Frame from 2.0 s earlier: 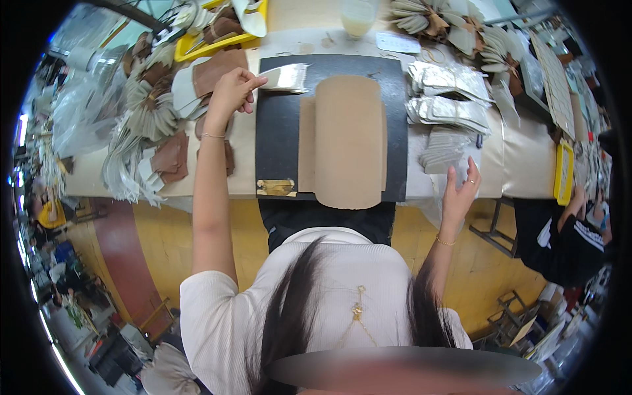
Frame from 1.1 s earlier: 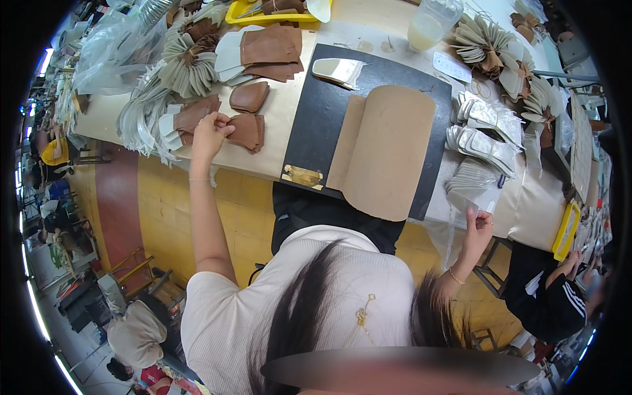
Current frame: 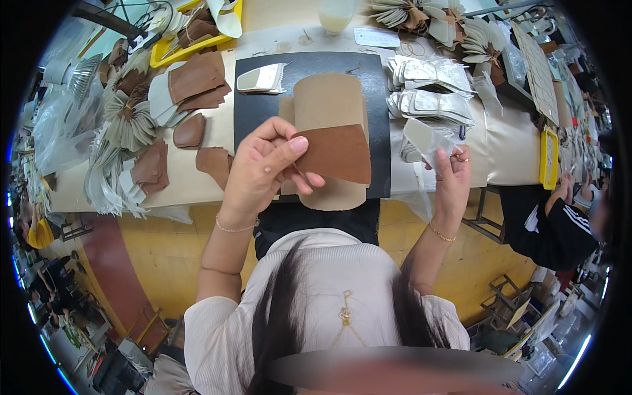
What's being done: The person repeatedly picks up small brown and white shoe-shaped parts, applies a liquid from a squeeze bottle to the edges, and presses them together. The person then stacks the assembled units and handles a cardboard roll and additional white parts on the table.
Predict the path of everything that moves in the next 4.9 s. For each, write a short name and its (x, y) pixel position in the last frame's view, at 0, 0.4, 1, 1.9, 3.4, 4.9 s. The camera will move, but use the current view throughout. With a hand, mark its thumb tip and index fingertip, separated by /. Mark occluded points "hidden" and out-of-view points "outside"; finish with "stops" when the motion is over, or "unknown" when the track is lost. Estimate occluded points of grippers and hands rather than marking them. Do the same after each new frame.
glossy white shoe-shaped piece: (430, 142) (389, 128) (379, 134) (336, 153) (330, 150) (257, 73)
glossy white shoe-shaped piece: hidden hidden hidden hidden (425, 151) (413, 123)
left hand: (300, 141)/(296, 145) (304, 148)/(298, 156) (305, 146)/(302, 156) (299, 134)/(312, 153) (299, 146)/(295, 157) (184, 132)/(177, 126)
right hand: (440, 148)/(448, 150) (404, 132)/(405, 127) (402, 145)/(406, 146) (354, 142)/(361, 141) (376, 179)/(371, 127) (418, 127)/(413, 120)

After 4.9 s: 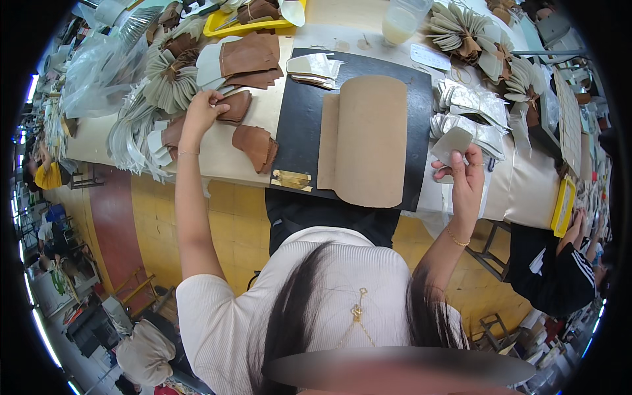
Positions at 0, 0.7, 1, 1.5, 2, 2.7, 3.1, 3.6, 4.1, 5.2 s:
brown leather piece: (233, 106) (314, 141) (375, 160) (373, 159) (374, 163) (375, 159) hidden hidden hidden hidden
glossy white shoe-shaped piece: (451, 146) (453, 147) (417, 174) (387, 164) (384, 164) (381, 161) (383, 158) (368, 144) (313, 67) (313, 67)
left hand: (225, 106)/(218, 99) (295, 142)/(289, 136) (365, 143)/(359, 160) (354, 132)/(359, 159) (361, 147)/(359, 163) (356, 153)/(350, 165) (352, 153)/(347, 165) (342, 129)/(334, 140) (272, 103)/(270, 89) (243, 145)/(236, 143)
right hand: (456, 150)/(452, 143) (472, 151)/(472, 150) (444, 169)/(445, 171) (404, 153)/(408, 159) (402, 154)/(406, 159) (373, 198)/(397, 162) (354, 211)/(362, 147) (459, 189)/(447, 148) (471, 187)/(484, 179) (452, 183)/(466, 183)

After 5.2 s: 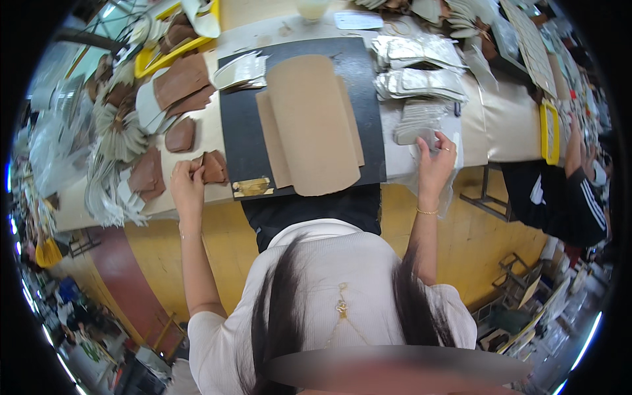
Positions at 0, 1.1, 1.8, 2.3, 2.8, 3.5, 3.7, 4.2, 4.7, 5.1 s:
brown leather piece: (207, 166) (298, 157) (302, 152) (310, 149) (314, 148) hidden hidden hidden hidden hidden
glossy white shoe-shaped piece: (417, 136) (324, 160) (323, 153) (324, 151) (315, 152) (239, 68) stops
left hand: (202, 168)/(195, 168) (282, 133)/(303, 162) (298, 144)/(303, 157) (304, 149)/(301, 159) (298, 149)/(294, 161) (221, 71)/(214, 89) (184, 103)/(182, 112) (176, 141)/(171, 126) (175, 141)/(176, 128) (174, 138)/(172, 134)
right hand: (420, 140)/(436, 136) (352, 149)/(354, 152) (344, 142)/(347, 144) (349, 135)/(357, 136) (308, 197)/(303, 134) (414, 134)/(437, 126) (412, 134)/(437, 126) (417, 135)/(423, 133) (420, 139)/(423, 135) (426, 140)/(426, 139)

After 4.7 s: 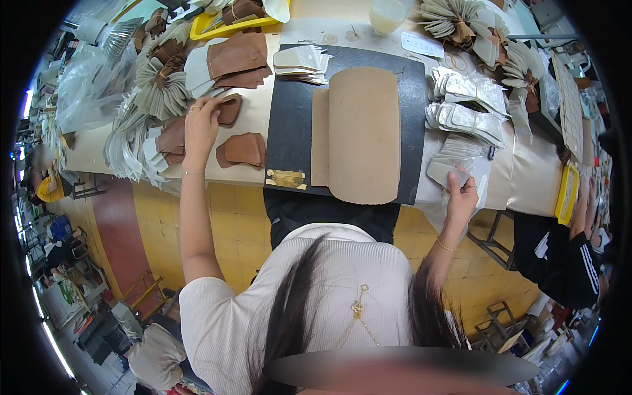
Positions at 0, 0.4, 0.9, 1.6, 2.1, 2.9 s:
brown leather piece: (226, 109) (225, 107) (225, 106) (320, 155) (363, 161) (362, 163)
glossy white shoe-shaped piece: (448, 176) (452, 177) (454, 170) (456, 144) (387, 176) (371, 173)
left hand: (216, 112)/(220, 100) (215, 109)/(214, 104) (215, 107)/(214, 96) (309, 145)/(314, 135) (347, 149)/(349, 172) (352, 164)/(350, 175)
right hand: (451, 172)/(454, 169) (457, 174)/(457, 174) (462, 173)/(459, 171) (465, 152)/(465, 142) (406, 169)/(409, 169) (389, 163)/(393, 167)

